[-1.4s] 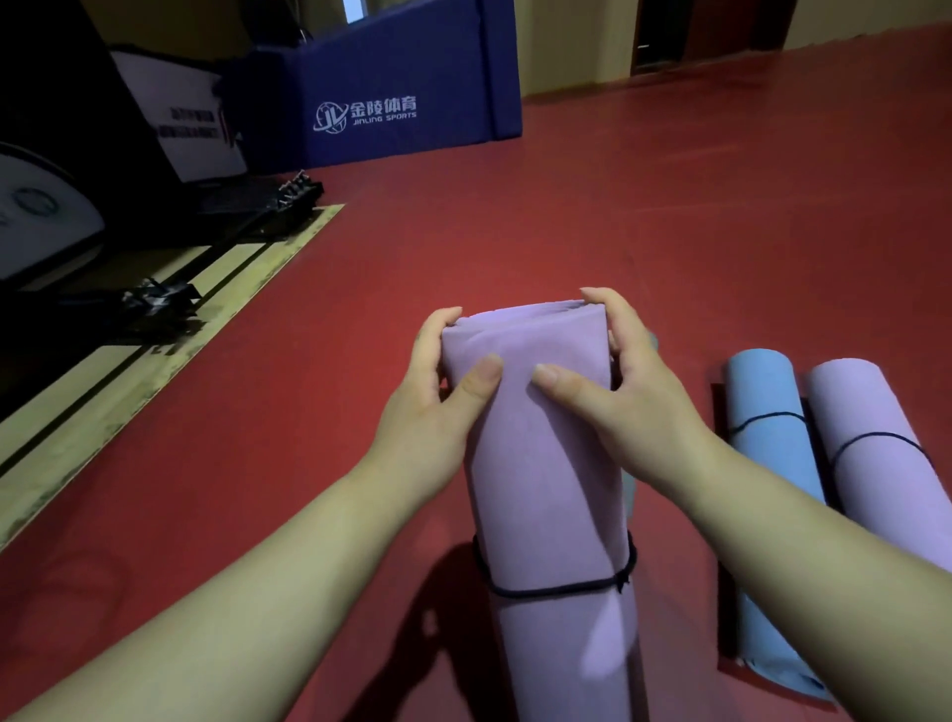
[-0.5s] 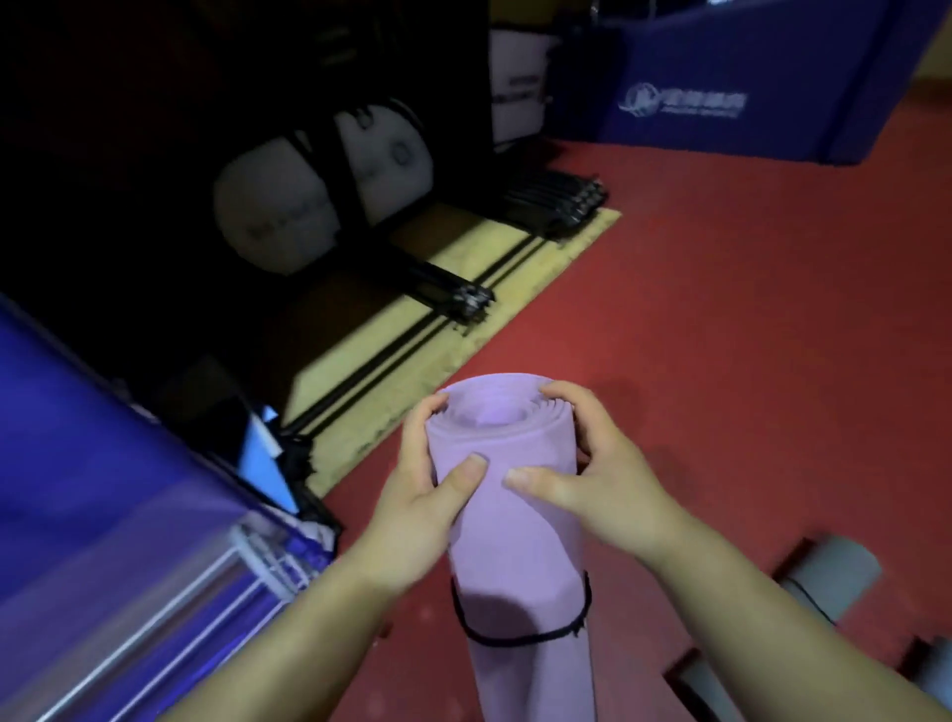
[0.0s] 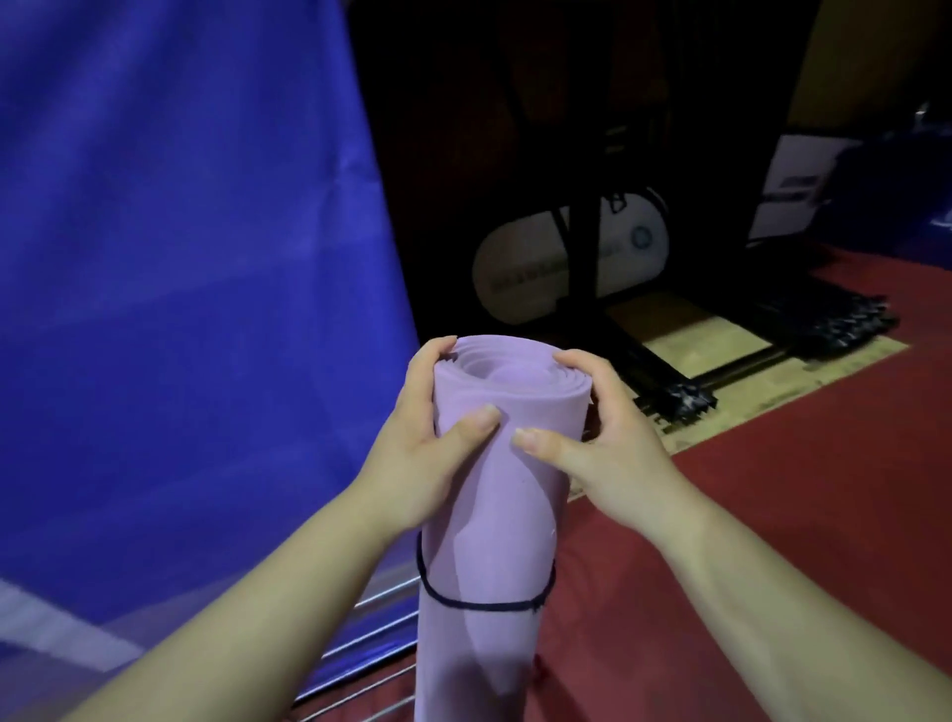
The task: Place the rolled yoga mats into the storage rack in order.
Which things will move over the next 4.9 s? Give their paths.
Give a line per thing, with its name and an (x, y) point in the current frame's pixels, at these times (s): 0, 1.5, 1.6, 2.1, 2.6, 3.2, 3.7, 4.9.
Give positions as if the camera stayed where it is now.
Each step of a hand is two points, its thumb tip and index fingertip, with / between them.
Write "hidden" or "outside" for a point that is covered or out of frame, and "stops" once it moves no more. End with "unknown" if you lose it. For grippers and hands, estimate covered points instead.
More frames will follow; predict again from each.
purple rolled yoga mat: (491, 543) (419, 570) (424, 578) (448, 648) (455, 670) (451, 643) (448, 639) (377, 625)
left hand: (494, 409)/(463, 335) (360, 531)/(343, 458) (363, 542)/(348, 475) (411, 628)/(398, 570) (419, 629)/(404, 582) (409, 599)/(397, 566) (397, 600)/(391, 559) (455, 586)/(447, 544)
right hand: (523, 438)/(556, 356) (380, 527)/(398, 456) (381, 537)/(396, 471) (417, 616)/(430, 553) (429, 631)/(443, 565) (425, 618)/(437, 553) (420, 613)/(433, 545) (502, 604)/(520, 553)

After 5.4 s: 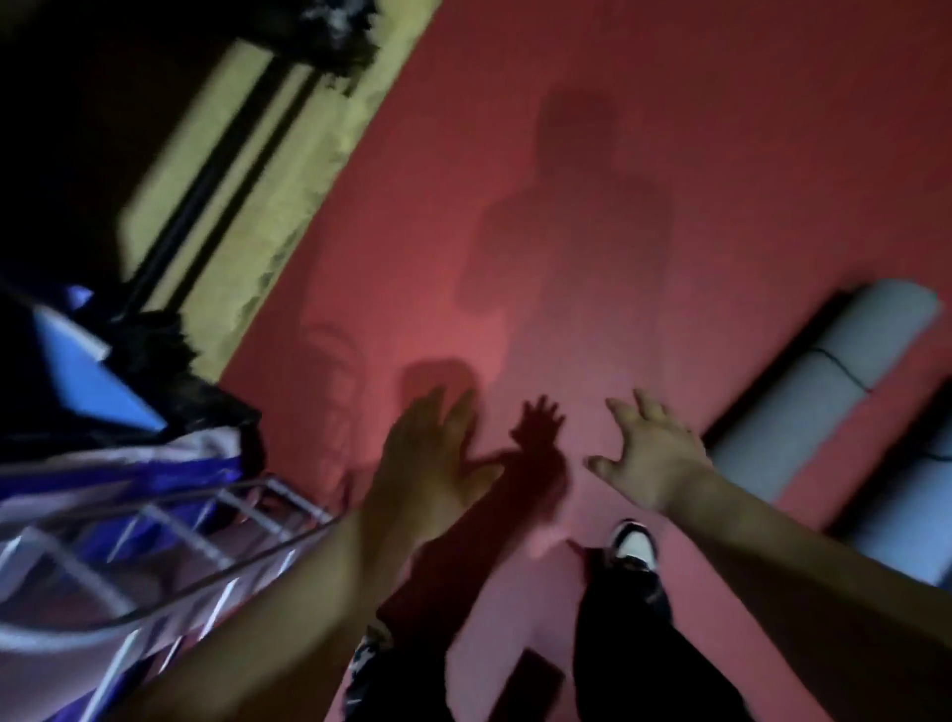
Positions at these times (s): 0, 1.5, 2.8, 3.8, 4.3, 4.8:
gray rolled yoga mat: (811, 399) outside hidden outside (131, 621) (151, 654)
left hand: (501, 467)/(465, 398) outside unknown
right hand: (583, 458)/(613, 396) outside unknown

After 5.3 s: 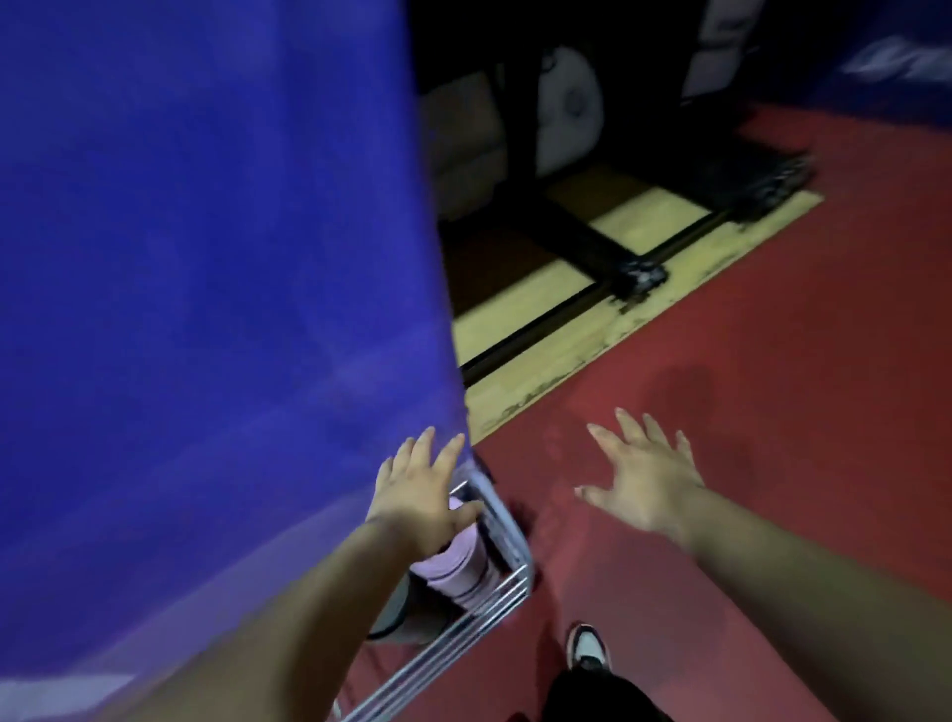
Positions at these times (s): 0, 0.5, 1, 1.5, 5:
blue rolled yoga mat: outside outside outside outside (355, 688)
left hand: (480, 497)/(455, 430) (879, 507)/(874, 412) outside outside unknown
right hand: (573, 482)/(592, 414) outside outside outside (238, 552)/(201, 501)

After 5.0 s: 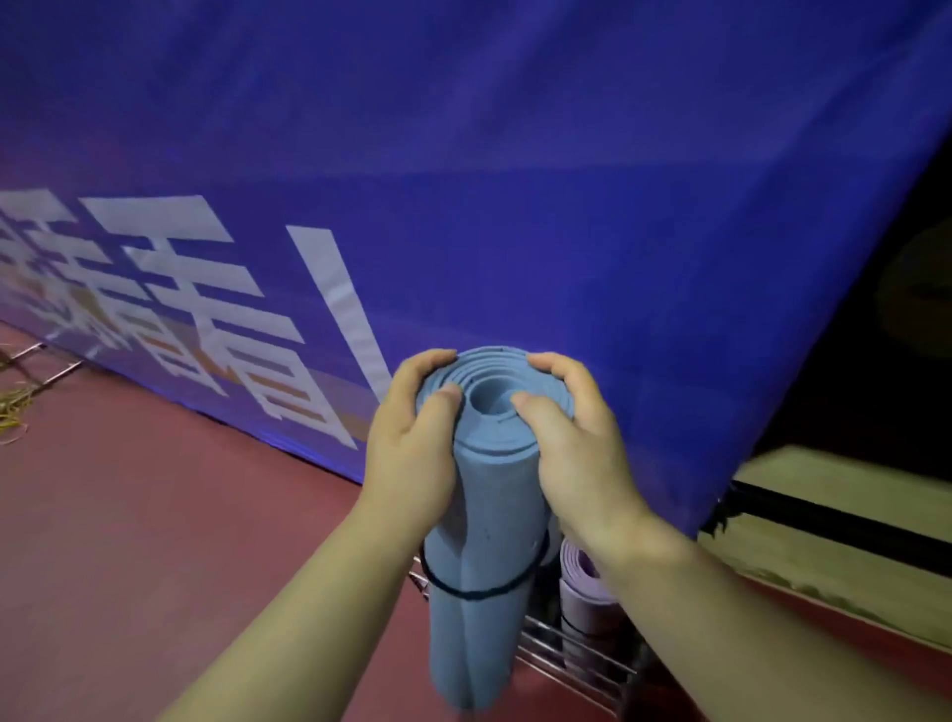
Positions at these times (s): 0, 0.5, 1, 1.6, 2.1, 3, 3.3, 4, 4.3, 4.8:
blue rolled yoga mat: (485, 529) (442, 421) (472, 457) (501, 532) (478, 550) stops
right hand: (517, 393)/(523, 362) (459, 337)/(478, 315) (470, 412)/(492, 395) (496, 514)/(519, 500) (529, 530)/(562, 506) unknown

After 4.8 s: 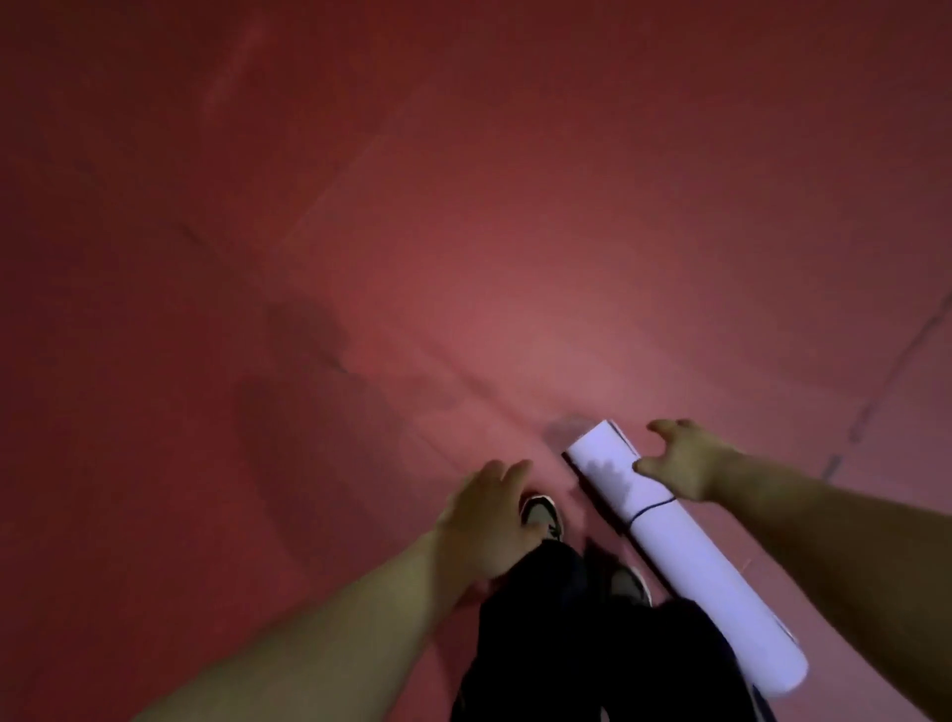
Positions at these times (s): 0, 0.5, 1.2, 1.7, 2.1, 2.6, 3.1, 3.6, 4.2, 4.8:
purple rolled yoga mat: (684, 554) (656, 517) (426, 387) hidden hidden hidden hidden hidden hidden hidden
left hand: (546, 524)/(522, 463) (581, 431)/(571, 439) (310, 302)/(316, 276) unknown
right hand: (634, 465)/(652, 425) (591, 424)/(606, 420) (385, 315)/(399, 208) unknown

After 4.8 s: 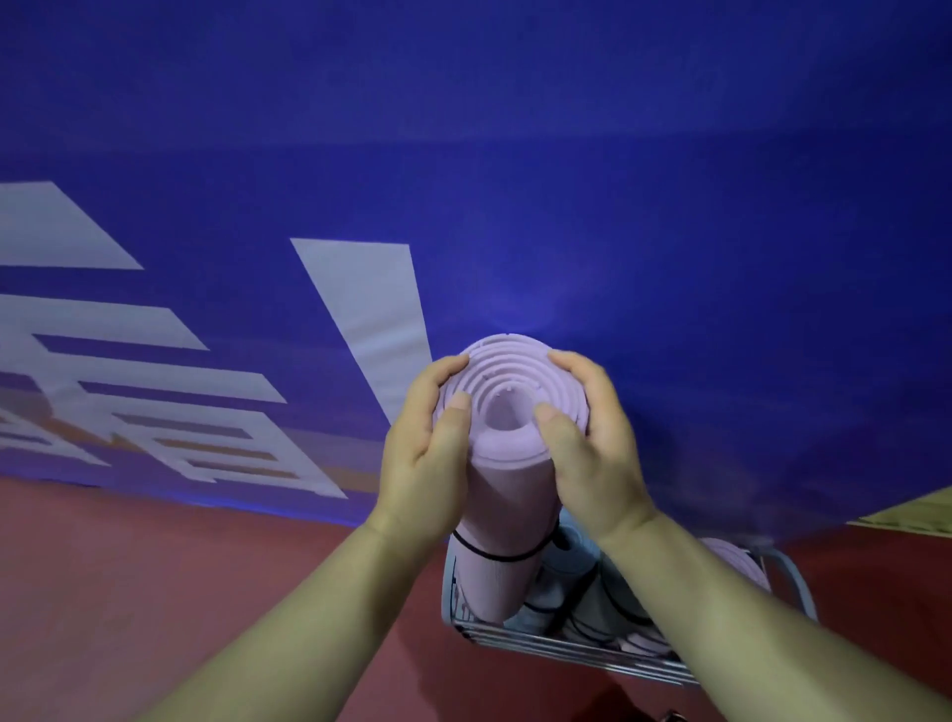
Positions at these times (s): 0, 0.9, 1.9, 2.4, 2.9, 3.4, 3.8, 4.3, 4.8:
gray rolled yoga mat: (610, 607) (610, 607) (610, 607) (610, 607) (610, 607) (610, 607) (658, 599) (653, 559) (642, 561)
blue rolled yoga mat: (559, 573) (559, 573) (567, 553) (576, 554) (604, 542) (576, 537) (583, 529) stops
purple rolled yoga mat: (507, 479) (486, 462) (498, 494) (509, 491) (498, 497) (509, 518) stops
left hand: (458, 395)/(468, 360) (456, 451)/(458, 424) (481, 505)/(496, 492) (502, 554)/(524, 494) (493, 548)/(516, 506) (522, 572)/(531, 518) (549, 580)/(544, 525) (583, 582)/(589, 538) (609, 575)/(606, 533)
right hand: (539, 409)/(546, 359) (500, 475)/(511, 421) (554, 524)/(555, 510) (561, 590)/(558, 545) (576, 568)/(586, 518) (558, 578)/(557, 532) (627, 620)/(650, 572) (639, 572)/(639, 532) (647, 577)/(652, 545)

